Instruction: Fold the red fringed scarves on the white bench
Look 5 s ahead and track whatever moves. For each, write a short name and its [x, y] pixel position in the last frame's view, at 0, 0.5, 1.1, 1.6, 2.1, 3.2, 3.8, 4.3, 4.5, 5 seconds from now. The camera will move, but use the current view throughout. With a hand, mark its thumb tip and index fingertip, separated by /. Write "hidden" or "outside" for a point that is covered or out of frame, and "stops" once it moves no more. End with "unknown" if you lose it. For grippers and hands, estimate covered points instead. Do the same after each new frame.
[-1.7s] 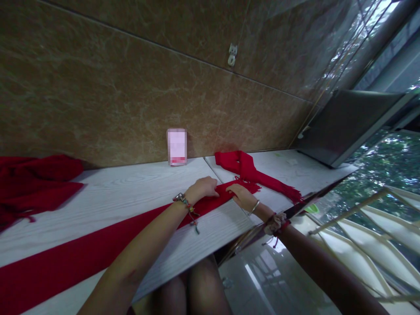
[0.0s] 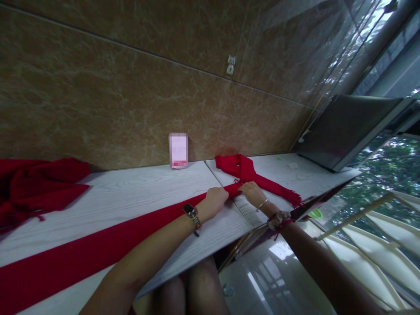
long red fringed scarf: [115, 242] [113, 244] [109, 239] [100, 243] [90, 251] [125, 243] [115, 244] [61, 254] [72, 250] [80, 251]
left hand: [222, 196]/[222, 200] [220, 203]/[222, 205] [213, 221]/[218, 204] [204, 219]/[211, 213] [210, 195]/[209, 196] [209, 163]/[201, 159] [191, 184]/[194, 177] [184, 201]/[179, 195] [186, 198]/[181, 188] [194, 210]/[199, 199]
right hand: [243, 191]/[237, 192] [245, 194]/[242, 195] [239, 206]/[225, 204] [226, 207]/[218, 204] [217, 205]/[214, 204] [214, 175]/[214, 170] [209, 161]/[207, 161] [212, 186]/[211, 182] [219, 190]/[219, 183] [209, 191]/[205, 183]

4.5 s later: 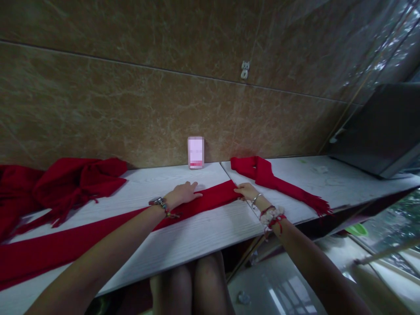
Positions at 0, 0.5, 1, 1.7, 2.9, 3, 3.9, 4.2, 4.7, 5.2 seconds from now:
left hand: [201, 195]/[197, 186] [208, 206]/[213, 197] [197, 206]/[200, 195] [192, 211]/[195, 195] [175, 203]/[195, 198] [185, 205]/[200, 200] [179, 208]/[199, 200] [186, 211]/[198, 200] [184, 221]/[191, 206] [172, 199]/[175, 195]
right hand: [232, 190]/[232, 183] [222, 190]/[219, 183] [225, 192]/[225, 183] [226, 196]/[222, 187] [226, 195]/[223, 186] [220, 194]/[217, 185] unknown

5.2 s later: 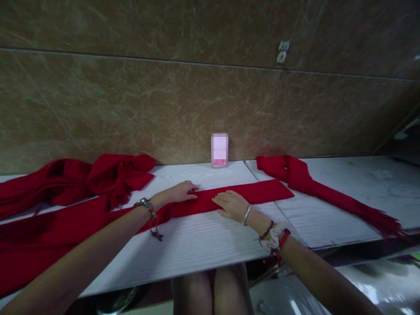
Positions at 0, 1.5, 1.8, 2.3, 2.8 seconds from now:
long red fringed scarf: [144, 222] [194, 200] [216, 211] [201, 204] [200, 209]
left hand: [196, 197]/[199, 193] [248, 159]/[244, 159] [272, 164]/[267, 165] [229, 205]/[243, 190] [237, 202]/[245, 184]
right hand: [216, 211]/[211, 201] [259, 172]/[244, 167] [278, 176]/[270, 170] [281, 173]/[274, 167] [282, 167]/[276, 159]

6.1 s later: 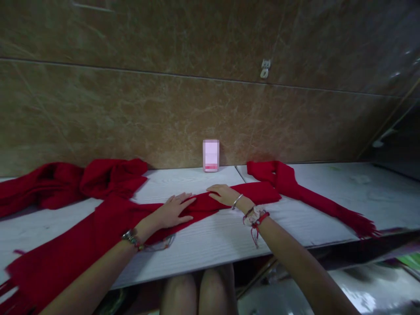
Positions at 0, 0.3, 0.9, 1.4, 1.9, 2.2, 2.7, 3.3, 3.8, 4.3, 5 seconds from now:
long red fringed scarf: [138, 215] [131, 216] [150, 223] [144, 210] [142, 212] [145, 213] [148, 212] stops
left hand: [191, 218]/[195, 199] [169, 216]/[176, 201] [180, 206]/[183, 205] [186, 205]/[193, 206] [184, 203]/[197, 199] [205, 204]/[207, 201] [204, 198]/[209, 192] [208, 204]/[211, 200] [210, 202]/[210, 204] [208, 201]/[206, 205] [206, 199]/[204, 204]
right hand: [208, 195]/[204, 193] [203, 202]/[198, 197] [216, 210]/[207, 205] [215, 201]/[212, 200] [214, 204]/[210, 199] [226, 198]/[216, 193] [226, 202]/[221, 195] [229, 198]/[226, 200] [231, 196]/[227, 198] [232, 202]/[227, 194] [236, 197]/[230, 190]

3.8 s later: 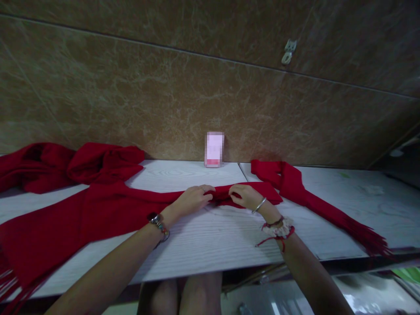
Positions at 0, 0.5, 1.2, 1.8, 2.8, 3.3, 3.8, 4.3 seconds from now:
left hand: [209, 200]/[208, 202] [207, 199]/[205, 203] [205, 197]/[201, 202] [204, 203]/[205, 206] [219, 209]/[221, 205] [213, 205]/[218, 204] [204, 202]/[218, 204] [192, 210]/[219, 214]
right hand: [232, 196]/[228, 198] [233, 202]/[228, 193] [238, 197]/[232, 189] [247, 200]/[240, 203] [237, 201]/[230, 203] [257, 197]/[246, 197] [257, 201]/[239, 194] [258, 203]/[243, 199]

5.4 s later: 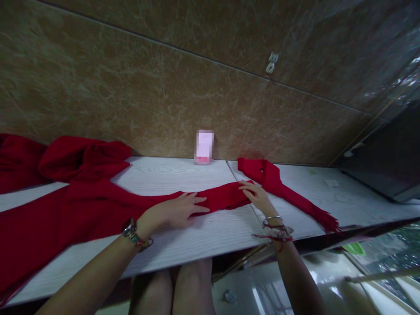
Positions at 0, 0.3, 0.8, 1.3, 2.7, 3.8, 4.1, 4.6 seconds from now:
long red fringed scarf: [126, 208] [127, 210] [126, 210] [123, 205] [155, 198] [129, 196] stops
left hand: [194, 218]/[210, 211] [210, 223]/[215, 206] [209, 225]/[216, 211] [196, 202]/[202, 195] [143, 202]/[158, 198] [171, 199]/[178, 196] [168, 196]/[172, 199] [168, 199]/[170, 202]
right hand: [243, 191]/[237, 191] [230, 196]/[225, 185] [230, 190]/[227, 179] [221, 188]/[220, 180] [192, 206]/[183, 204] [197, 192]/[191, 189] [196, 196]/[188, 198] [194, 196]/[190, 196]

